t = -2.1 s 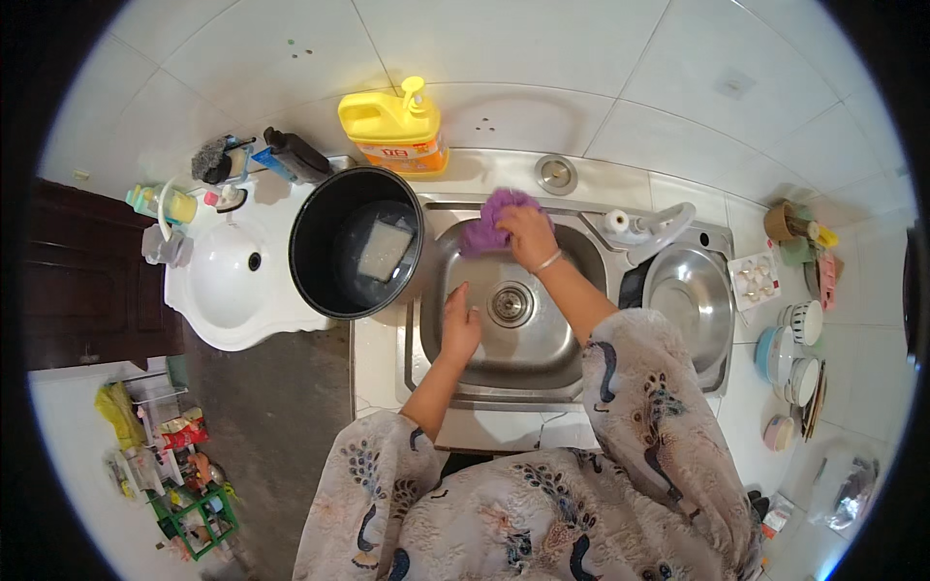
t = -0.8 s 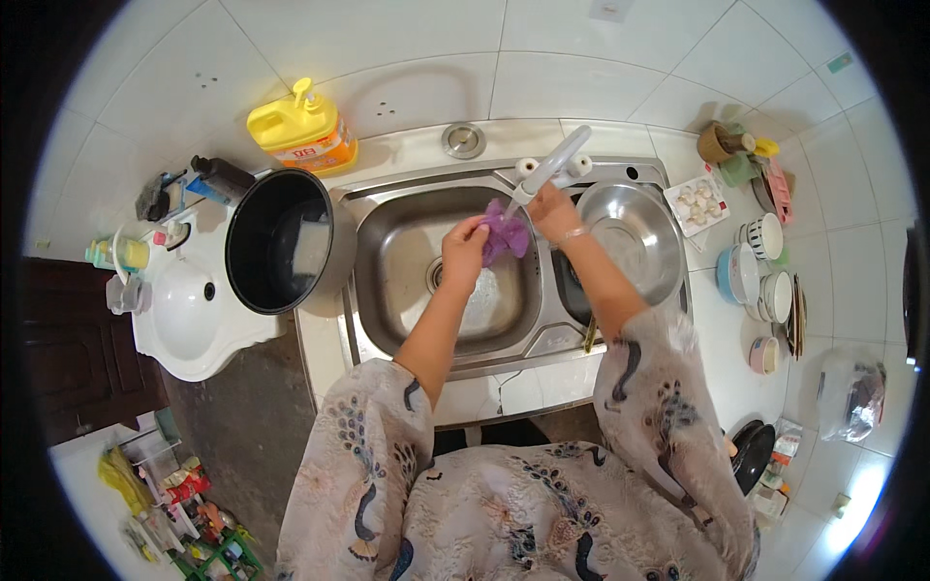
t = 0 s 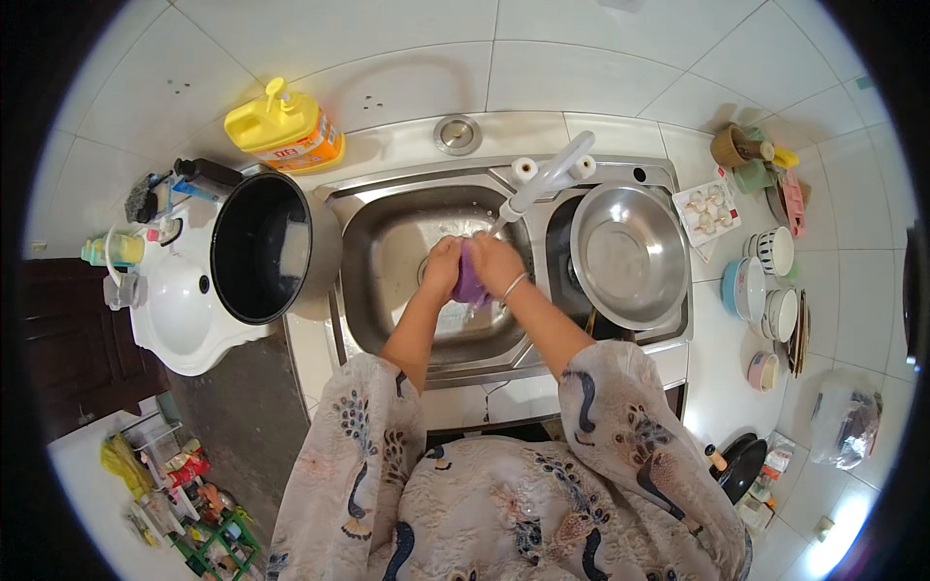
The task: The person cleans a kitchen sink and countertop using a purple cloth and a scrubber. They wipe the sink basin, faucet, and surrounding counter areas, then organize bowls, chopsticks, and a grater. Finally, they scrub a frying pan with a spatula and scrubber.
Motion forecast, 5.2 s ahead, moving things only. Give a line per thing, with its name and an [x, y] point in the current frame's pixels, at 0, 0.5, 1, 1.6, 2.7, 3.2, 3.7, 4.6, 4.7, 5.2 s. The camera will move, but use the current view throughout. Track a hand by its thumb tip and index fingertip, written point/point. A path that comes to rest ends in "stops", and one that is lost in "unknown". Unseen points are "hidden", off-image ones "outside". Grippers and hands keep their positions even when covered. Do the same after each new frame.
purple cloth: [469, 276] [487, 248] [478, 251] [466, 250] [466, 274] [473, 239] [452, 254] [475, 260] [487, 252] [479, 268]
left hand: [461, 238]/[468, 246] [450, 235]/[466, 239] [456, 226]/[472, 231] [442, 238]/[451, 238] [444, 248]/[465, 252] [451, 236]/[476, 243] [430, 231]/[436, 226] [466, 233]/[479, 239] [457, 237]/[473, 239] [462, 242]/[474, 243]
right hand: [468, 247]/[478, 251] [503, 230]/[500, 228] [478, 230]/[488, 232] [483, 258]/[486, 249] [463, 254]/[464, 251] [457, 246]/[466, 258] [488, 283]/[488, 264] [475, 253]/[478, 239] [501, 232]/[502, 218] [469, 242]/[478, 246]

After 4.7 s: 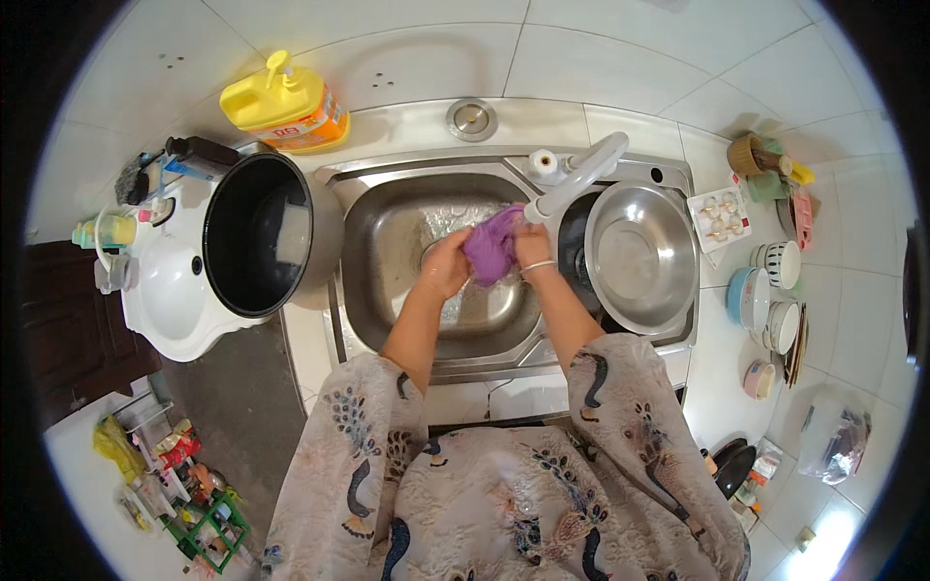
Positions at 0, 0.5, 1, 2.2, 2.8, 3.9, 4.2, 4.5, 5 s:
purple cloth: [493, 245] [484, 261] [475, 235] [472, 229] [448, 233] [491, 248] [489, 242] [505, 240] [480, 250]
left hand: [463, 229]/[479, 231] [466, 233]/[479, 235] [462, 231]/[468, 216] [412, 234]/[408, 219] [409, 209]/[417, 191] [468, 224]/[494, 230] [454, 231]/[454, 224] [500, 232]/[500, 221] [469, 223]/[476, 213]
right hand: [508, 226]/[509, 210] [475, 235]/[483, 239] [485, 255]/[479, 232] [558, 208]/[547, 207] [501, 257]/[501, 249] [514, 217]/[509, 210] [523, 233]/[511, 215] [547, 177]/[542, 163] [530, 173]/[545, 158]

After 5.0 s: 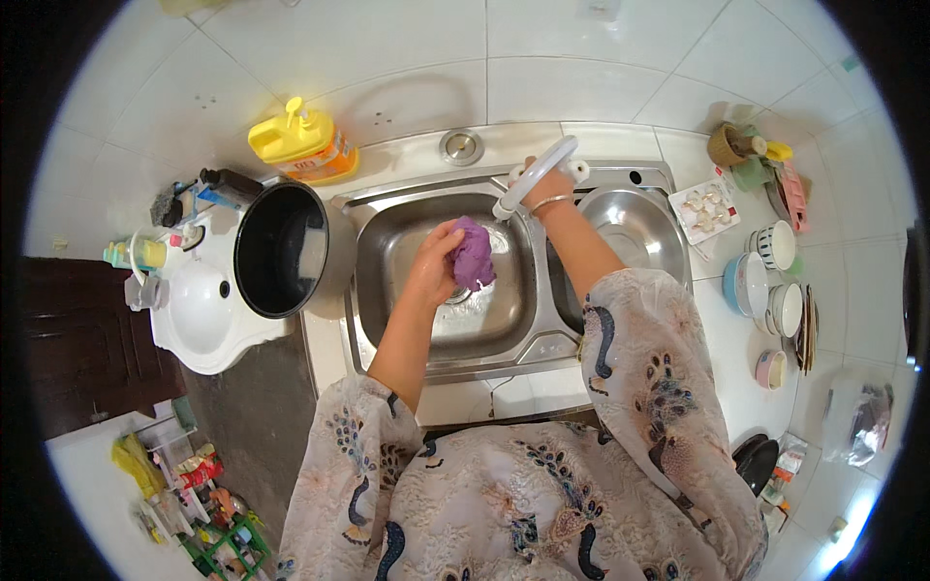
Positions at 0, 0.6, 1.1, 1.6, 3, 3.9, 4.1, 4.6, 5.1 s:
purple cloth: [471, 254] [454, 271] [446, 289] [450, 288] [472, 284] [454, 285] [464, 288] [463, 280] [440, 296]
left hand: [458, 231]/[466, 223] [404, 275]/[408, 256] [447, 286]/[455, 284] [456, 311]/[458, 291] [458, 295]/[459, 275] [464, 300]/[457, 288] [462, 297]/[455, 288] [454, 290]/[453, 276] [430, 318]/[422, 301]
right hand: [515, 187]/[527, 172] [502, 260]/[503, 249] [468, 291]/[464, 283] [475, 286]/[459, 268] [480, 305]/[491, 297] [470, 283]/[472, 274] [477, 294]/[480, 290] [469, 298]/[469, 282] [475, 308]/[474, 300]

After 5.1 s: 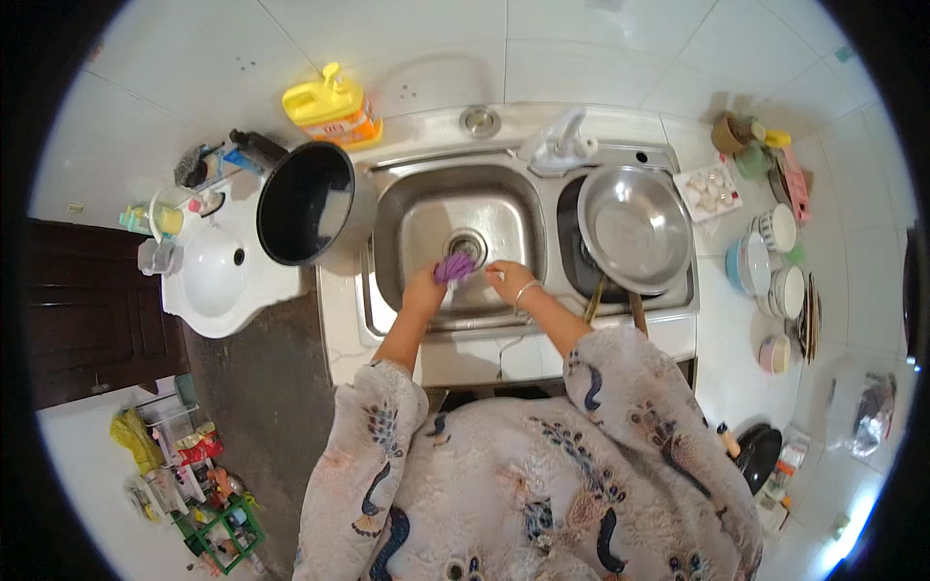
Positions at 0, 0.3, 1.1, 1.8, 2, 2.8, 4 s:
purple cloth: [455, 267] [454, 266] [463, 356] [483, 337] [466, 322] [434, 361] [382, 351]
left hand: [444, 288]/[437, 272] [446, 292]/[444, 269] [449, 319]/[459, 321] [469, 320]/[496, 311] [462, 331]/[472, 315] [415, 354]/[416, 338] [386, 375]/[368, 349]
right hand: [487, 279]/[487, 273] [475, 255]/[470, 258] [436, 319]/[433, 320] [498, 313]/[481, 308] [476, 315]/[485, 310] [457, 349]/[454, 339] [393, 384]/[392, 354]

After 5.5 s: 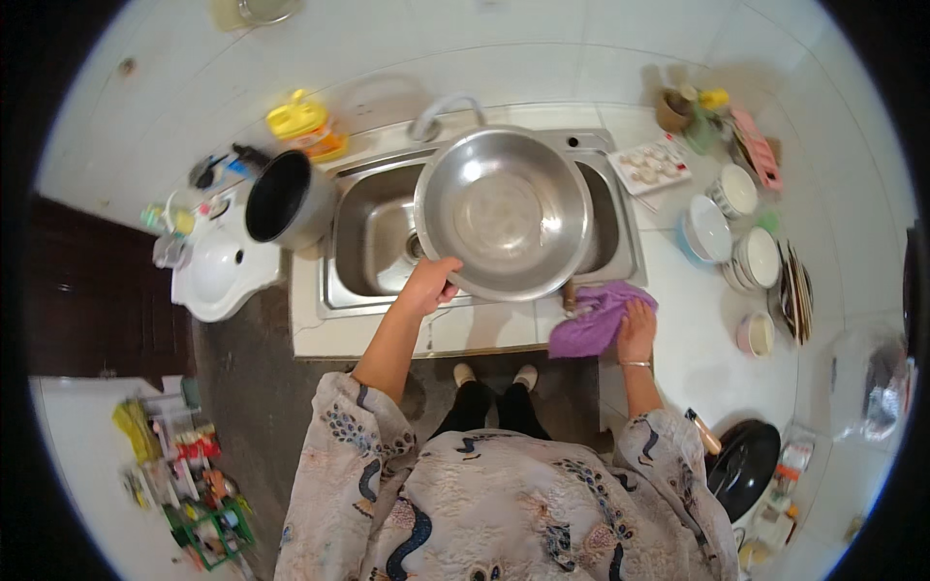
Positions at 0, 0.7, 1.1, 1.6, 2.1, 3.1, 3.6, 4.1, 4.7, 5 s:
purple cloth: [596, 322] [587, 325] [586, 325] [541, 335] [426, 284] [550, 315] [643, 277] [641, 252] [616, 243] [614, 225]
stainless steel basin: [503, 214] [353, 230] [260, 198] [272, 196] stops
wire skimmer and gold ladle: [570, 295] [570, 295] [570, 295] [570, 295] [570, 295] [570, 295] [570, 295] [570, 295] [549, 227] [529, 218]
left hand: [456, 262]/[454, 271] [342, 291]/[314, 270] [278, 238]/[285, 238] [282, 224]/[295, 225] [454, 274]/[461, 260] [537, 376]/[552, 349] [610, 344]/[619, 308] [604, 304]/[606, 280] [552, 266]/[532, 250] [511, 264]/[504, 258]
right hand: [625, 318]/[629, 303] [632, 311]/[637, 297] [630, 312]/[636, 299] [579, 339]/[587, 329] [487, 262]/[486, 251] [589, 336]/[594, 315] [650, 302]/[652, 283] [622, 289]/[625, 271] [605, 274]/[610, 253] [569, 249]/[567, 241]

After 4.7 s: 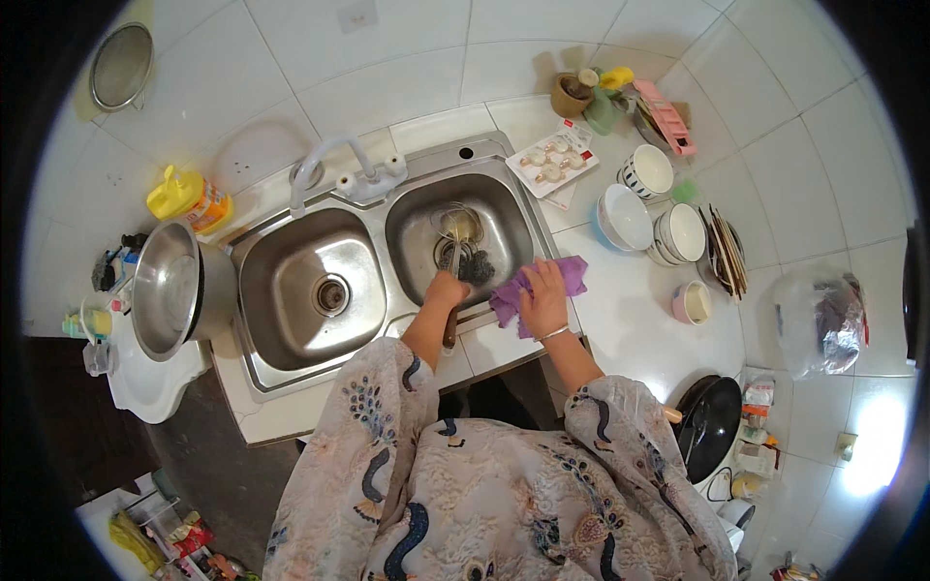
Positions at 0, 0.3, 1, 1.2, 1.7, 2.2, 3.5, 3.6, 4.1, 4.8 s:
purple cloth: [535, 290] [530, 272] [530, 272] [530, 272] [530, 272] [481, 278] [431, 206] [446, 222] [460, 228] [384, 274]
wire skimmer and gold ladle: [456, 247] [434, 242] [407, 244] [390, 262] [391, 274] [392, 274] [392, 281] [393, 278] [388, 287] [301, 321]
steel wool scrubber: [475, 267] [459, 267] [456, 243] [449, 187] [421, 161] stops
left hand: [467, 287]/[443, 274] [425, 298]/[417, 292] [410, 326]/[399, 326] [399, 345]/[389, 341] [398, 357]/[388, 353] [397, 353]/[389, 351] [401, 362]/[395, 359] [402, 362]/[396, 357] [398, 368]/[393, 364] [351, 397]/[346, 395]
right hand: [525, 290]/[526, 268] [481, 266]/[477, 258] [461, 244]/[468, 241] [453, 197]/[462, 196] [490, 226]/[500, 203] [485, 298]/[484, 293] [468, 236]/[454, 223] [470, 250]/[459, 240] [488, 245]/[489, 239] [408, 273]/[404, 272]

